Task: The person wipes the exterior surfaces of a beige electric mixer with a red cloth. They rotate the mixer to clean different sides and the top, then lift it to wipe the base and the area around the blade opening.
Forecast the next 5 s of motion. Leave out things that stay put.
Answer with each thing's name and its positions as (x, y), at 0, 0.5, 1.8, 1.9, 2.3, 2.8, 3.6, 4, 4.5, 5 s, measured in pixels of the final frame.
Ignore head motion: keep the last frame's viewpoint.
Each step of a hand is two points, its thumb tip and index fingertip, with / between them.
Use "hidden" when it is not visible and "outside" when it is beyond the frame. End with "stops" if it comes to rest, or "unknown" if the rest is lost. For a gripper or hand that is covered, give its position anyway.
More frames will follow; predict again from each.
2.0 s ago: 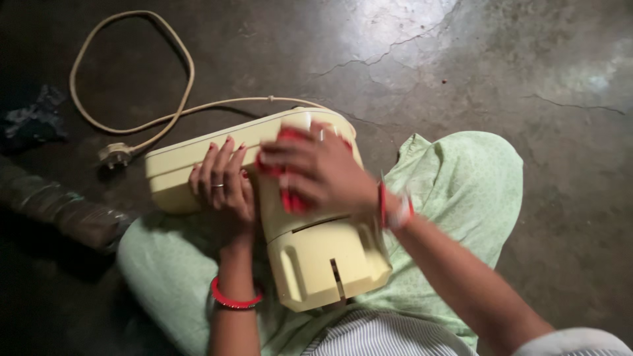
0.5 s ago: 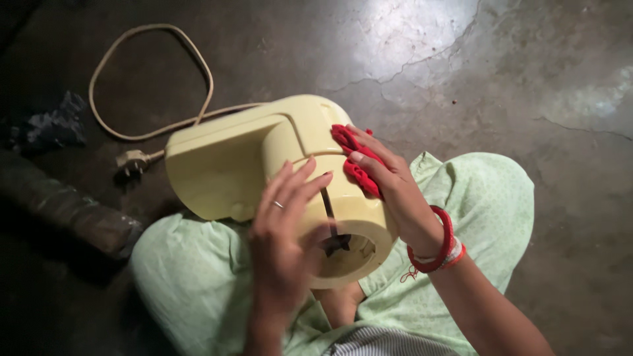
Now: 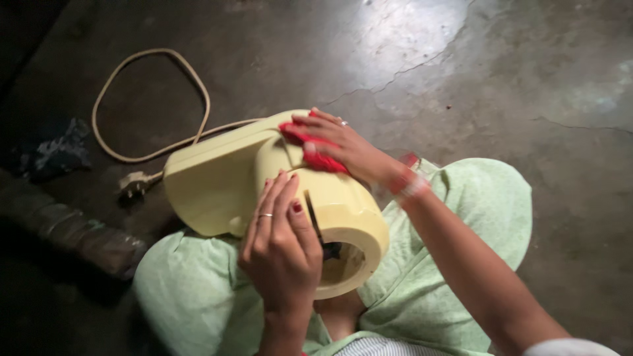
beige electric mixer: (282, 188) (286, 185) (299, 186) (301, 186) (302, 183) (304, 179) (304, 183) (304, 179) stops
red cloth: (316, 150) (323, 171) (342, 139) (349, 154) (359, 158) (353, 154) (349, 138) (366, 172) (365, 212) (362, 212)
left hand: (291, 203)/(293, 179) (289, 201)/(271, 162) (289, 193)/(281, 162) (289, 196)/(283, 166) (289, 191)/(287, 162) (288, 190)/(290, 165) (292, 193)/(294, 168) (295, 190)/(297, 166) (295, 202)/(297, 172) (296, 200)/(296, 172)
right hand: (314, 152)/(287, 130) (323, 196)/(292, 161) (332, 136)/(314, 107) (337, 162)/(321, 124) (352, 162)/(339, 129) (353, 160)/(331, 126) (345, 136)/(325, 115) (345, 177)/(337, 143) (384, 230)/(359, 191) (374, 224)/(344, 185)

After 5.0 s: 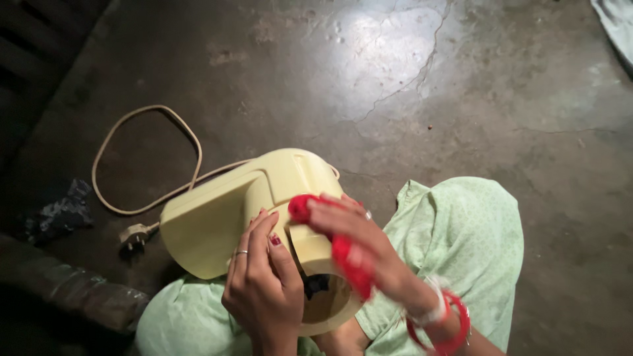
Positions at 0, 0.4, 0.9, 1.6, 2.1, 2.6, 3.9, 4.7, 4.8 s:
beige electric mixer: (275, 220) (279, 225) (266, 231) (259, 241) (279, 230) (279, 230) (263, 230) (261, 238) (265, 239)
red cloth: (338, 243) (322, 179) (304, 196) (309, 221) (306, 217) (290, 228) (310, 255) (292, 255) (272, 215)
left hand: (273, 240)/(273, 213) (273, 239)/(275, 214) (273, 241)/(258, 205) (288, 229)/(275, 197) (287, 232)/(282, 187) (287, 241)/(286, 194) (310, 279)/(318, 237) (286, 248)/(289, 223) (269, 207)/(259, 178)
right hand: (350, 253)/(319, 220) (315, 177)/(296, 155) (300, 198)/(280, 171) (336, 181)/(312, 165) (350, 206)/(339, 187) (348, 196)/(338, 177) (341, 198)/(326, 190) (333, 204)/(323, 192) (333, 205)/(323, 193)

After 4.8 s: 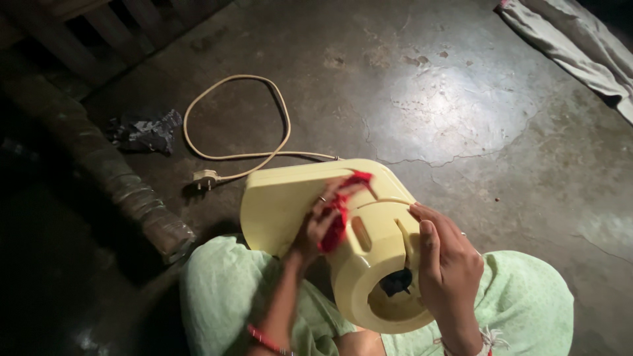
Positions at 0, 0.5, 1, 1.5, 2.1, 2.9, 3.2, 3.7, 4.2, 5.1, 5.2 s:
beige electric mixer: (346, 227) (344, 229) (346, 231) (348, 228) (356, 223) (357, 225) (357, 230) (358, 233) (368, 227) (364, 225) (363, 224)
red cloth: (338, 213) (336, 238) (337, 234) (337, 229) (371, 274) (374, 251) (343, 224) (342, 225) (402, 287) (385, 277) (384, 260)
left hand: (340, 204)/(341, 176) (332, 230)/(343, 213) (334, 228)/(344, 213) (336, 227)/(344, 211) (356, 264)/(368, 249) (366, 237)/(380, 216) (349, 218)/(360, 198) (344, 219)/(354, 195) (412, 276)/(430, 257) (394, 258)/(406, 230) (395, 236)/(414, 218)
right hand: (428, 220)/(412, 209) (422, 219)/(409, 208) (423, 214)/(410, 206) (424, 214)/(410, 206) (425, 212)/(413, 203) (429, 224)/(417, 210) (424, 230)/(412, 216) (494, 247)/(478, 209) (485, 260)/(470, 214) (469, 248)/(451, 209) (469, 247)/(447, 209)

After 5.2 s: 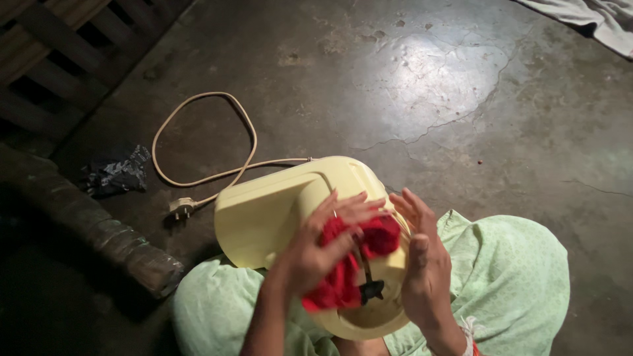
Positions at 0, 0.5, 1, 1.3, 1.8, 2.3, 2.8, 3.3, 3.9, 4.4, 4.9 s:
beige electric mixer: (318, 227) (321, 243) (324, 243) (322, 237) (321, 240) (321, 240) (320, 247) (324, 245) (323, 247) (325, 243) (324, 199)
red cloth: (348, 259) (297, 224) (307, 224) (320, 215) (288, 232) (335, 193) (290, 227) (355, 210) (296, 224) (323, 228) (298, 196)
left hand: (356, 232)/(375, 209) (292, 223)/(304, 201) (301, 223)/(312, 194) (318, 213)/(331, 192) (294, 252)/(293, 230) (334, 187)/(349, 167) (299, 245)/(300, 218) (336, 212)/(354, 186) (296, 240)/(306, 218) (309, 235)/(331, 218) (294, 184)/(300, 166)
right hand: (424, 234)/(408, 191) (421, 242)/(392, 209) (412, 235)/(381, 222) (410, 236)/(380, 220) (403, 241)/(379, 222) (402, 239)/(378, 222) (399, 240)/(378, 224) (402, 243)/(380, 225) (404, 242)/(382, 227) (407, 230)/(385, 217) (343, 143)/(355, 126)

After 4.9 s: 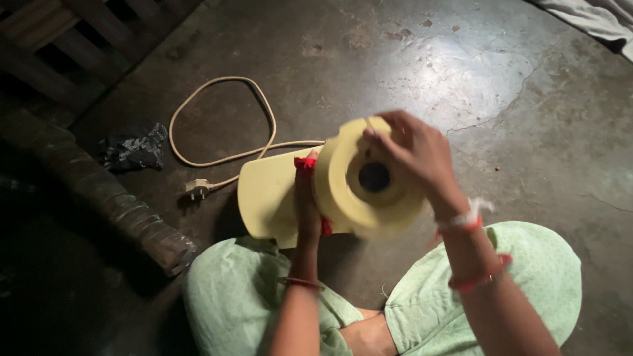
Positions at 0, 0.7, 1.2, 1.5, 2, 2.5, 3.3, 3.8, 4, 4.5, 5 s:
beige electric mixer: (336, 188) (335, 179) (342, 172) stops
red cloth: (312, 183) (335, 223) (298, 230) (271, 176) (266, 160) (255, 217) (267, 171) (264, 198) (266, 200) (272, 219) (274, 215)
left hand: (309, 171)/(315, 154) (323, 218)/(311, 203) (289, 223)/(309, 204) (216, 196)/(252, 179) (204, 204)/(223, 188) (195, 215)/(210, 197) (205, 213)/(211, 201) (207, 211)/(212, 200) (205, 213)/(210, 200) (213, 206)/(218, 194) (211, 203)/(218, 192)
right hand: (367, 130)/(378, 115) (380, 95)/(383, 96) (310, 272)/(300, 238) (292, 204)/(274, 179) (246, 184)/(251, 146) (268, 253)/(247, 234) (278, 142)/(293, 145) (245, 185)/(254, 175) (250, 216)/(256, 207) (268, 250)/(269, 248) (280, 210)/(273, 190)

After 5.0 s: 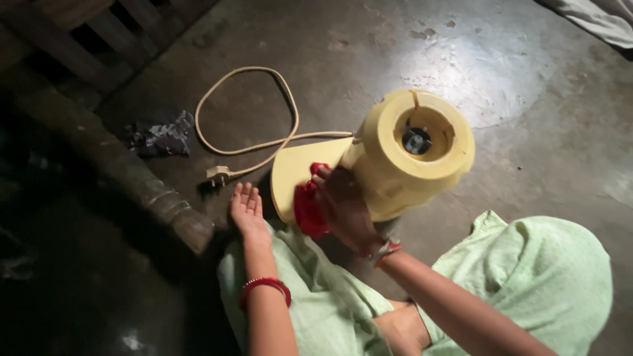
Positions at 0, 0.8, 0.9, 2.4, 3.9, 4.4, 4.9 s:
beige electric mixer: (374, 170) (371, 172) (369, 170) (355, 168) (356, 167) (357, 166) (363, 172)
red cloth: (309, 205) (300, 178) (306, 188) (345, 207) (342, 155) (337, 199) (386, 226)
left hand: (235, 195)/(240, 185) (239, 195)/(245, 185) (238, 195)/(243, 185) (306, 206)/(302, 192) (300, 200)/(301, 193) (304, 203)/(304, 193) (321, 212)/(321, 198)
right hand: (315, 201)/(309, 181) (300, 207)/(295, 177) (307, 219)/(305, 187) (367, 221)/(349, 206) (355, 179)/(328, 158) (364, 219)/(346, 202) (403, 244)/(386, 230)

